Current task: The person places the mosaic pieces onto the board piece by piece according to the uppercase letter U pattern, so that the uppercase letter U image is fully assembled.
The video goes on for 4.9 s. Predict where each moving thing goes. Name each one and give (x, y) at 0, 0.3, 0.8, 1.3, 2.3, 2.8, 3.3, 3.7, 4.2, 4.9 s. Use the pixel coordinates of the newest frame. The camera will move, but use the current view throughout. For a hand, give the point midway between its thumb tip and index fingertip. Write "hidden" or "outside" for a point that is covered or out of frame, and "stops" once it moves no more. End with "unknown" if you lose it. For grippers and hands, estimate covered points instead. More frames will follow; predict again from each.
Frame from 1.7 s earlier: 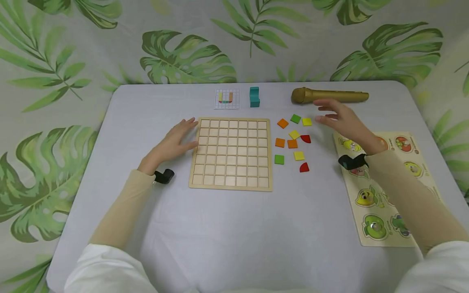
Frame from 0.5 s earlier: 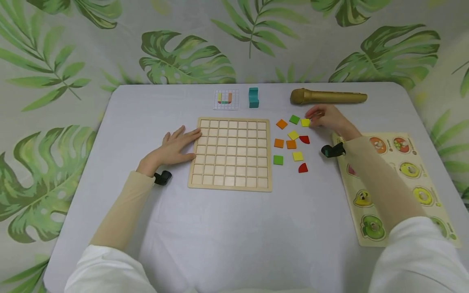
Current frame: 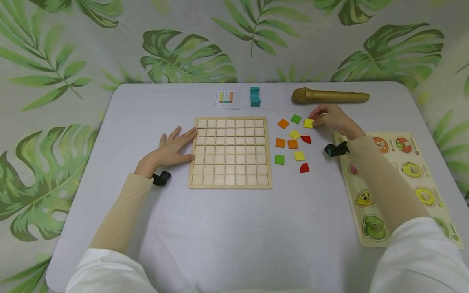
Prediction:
yellow square tile: (309, 123) (305, 119) (255, 121) (215, 128) (210, 131) stops
yellow square tile: (295, 135) (295, 135) (295, 135) (295, 135) (295, 135) (295, 135) (295, 135) (295, 135) (296, 134) (259, 129)
right hand: (313, 121) (309, 116) (260, 117) (220, 125) (229, 125) (282, 119) (304, 123) (298, 131) (298, 132) (262, 125)

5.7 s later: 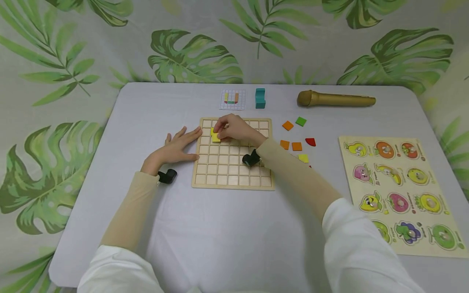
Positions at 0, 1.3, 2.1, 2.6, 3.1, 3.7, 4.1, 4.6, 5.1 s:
yellow square tile: (303, 158) (303, 158) (303, 158) (303, 158) (304, 158) (292, 149) (260, 142) (228, 144) (214, 149)
right hand: (220, 135) (270, 133) (320, 133) (310, 148) (307, 157) (295, 146) (263, 139) (231, 141) (219, 146)

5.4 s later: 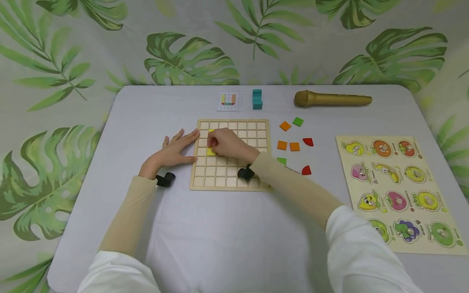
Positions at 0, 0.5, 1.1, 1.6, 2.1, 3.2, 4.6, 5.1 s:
red quarter-circle tile: (306, 170) (306, 170) (306, 170) (306, 170) (306, 170) (274, 152) (212, 161) (211, 161)
right hand: (215, 148) (252, 141) (307, 141) (314, 151) (307, 168) (275, 150) (214, 160) (230, 150)

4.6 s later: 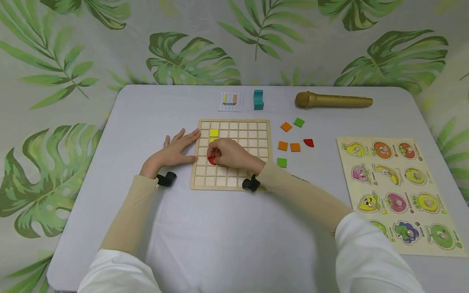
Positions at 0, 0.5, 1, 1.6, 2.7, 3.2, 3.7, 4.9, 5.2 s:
green square tile: (281, 163) (281, 163) (281, 163) (281, 163) (282, 162) (261, 154) (229, 156) (222, 161) (222, 161)
right hand: (215, 159) (231, 150) (281, 142) (290, 149) (282, 162) (263, 151) (231, 154) (247, 142) (272, 130)

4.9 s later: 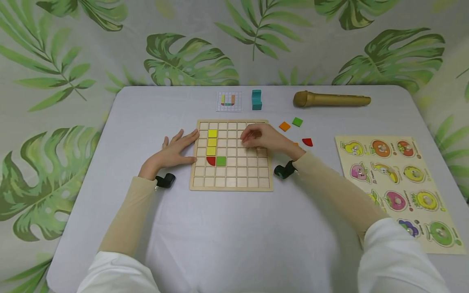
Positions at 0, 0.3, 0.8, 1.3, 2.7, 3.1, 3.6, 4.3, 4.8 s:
green square tile: (298, 122) (298, 122) (298, 122) (297, 121) (246, 149) (231, 160) stops
right hand: (246, 142) (270, 130) (299, 119) (300, 121) (248, 146) (234, 157) (236, 156) (290, 134) (316, 130)

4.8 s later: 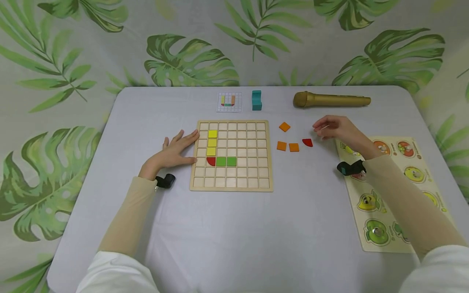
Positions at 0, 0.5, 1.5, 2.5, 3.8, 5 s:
red quarter-circle tile: (308, 142) (308, 142) (294, 139) (242, 162) stops
right hand: (316, 130) (310, 139) (296, 139) (243, 158) (286, 136) (297, 145)

